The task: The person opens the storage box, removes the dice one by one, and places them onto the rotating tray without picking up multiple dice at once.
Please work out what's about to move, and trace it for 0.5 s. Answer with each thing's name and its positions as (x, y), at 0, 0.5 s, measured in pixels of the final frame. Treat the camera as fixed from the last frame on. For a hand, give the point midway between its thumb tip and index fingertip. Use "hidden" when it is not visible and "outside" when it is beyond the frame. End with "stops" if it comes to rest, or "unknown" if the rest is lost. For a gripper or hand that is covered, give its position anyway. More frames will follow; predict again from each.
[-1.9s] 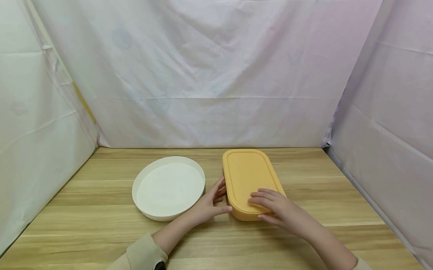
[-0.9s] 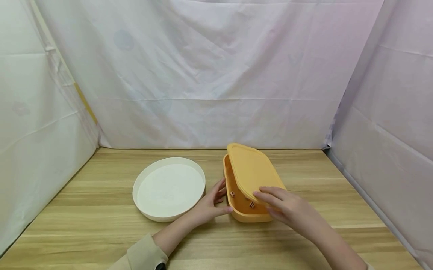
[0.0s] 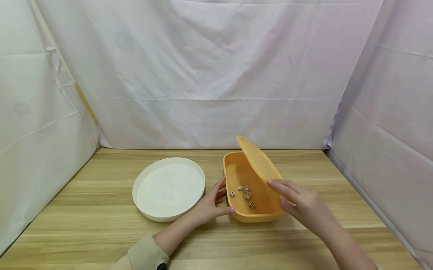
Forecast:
orange plastic box lid: (260, 164) (271, 159)
right hand: (277, 192) (290, 183)

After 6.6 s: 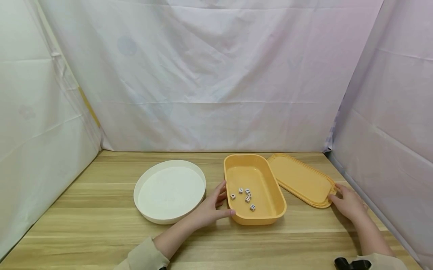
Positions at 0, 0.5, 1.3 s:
left hand: (231, 196) (231, 196) (225, 187)
right hand: (336, 189) (333, 186) (327, 179)

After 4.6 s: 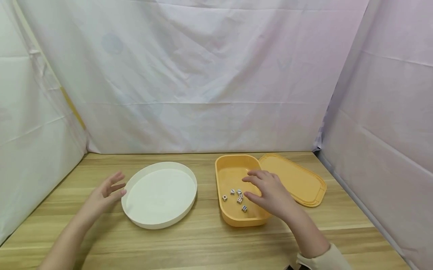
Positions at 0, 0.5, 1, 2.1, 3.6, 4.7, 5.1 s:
small white die: (244, 208) (244, 208) (244, 208) (245, 208) (246, 199) (234, 190) (221, 188)
left hand: (121, 181) (122, 190) (122, 195) stops
right hand: (244, 189) (242, 198) (242, 206) (245, 212) (245, 204) (234, 195) (221, 193)

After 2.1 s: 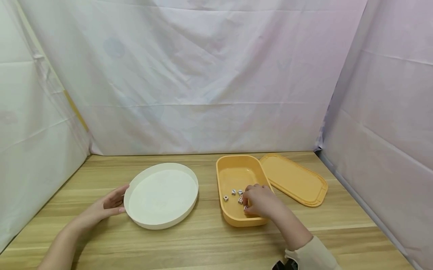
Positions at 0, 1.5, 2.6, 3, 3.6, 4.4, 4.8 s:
small white die: (246, 208) (247, 199) (235, 190) (222, 188) (205, 185) (182, 189) (175, 192)
right hand: (246, 212) (246, 204) (235, 195) (222, 193) (205, 190) (182, 193) (175, 196)

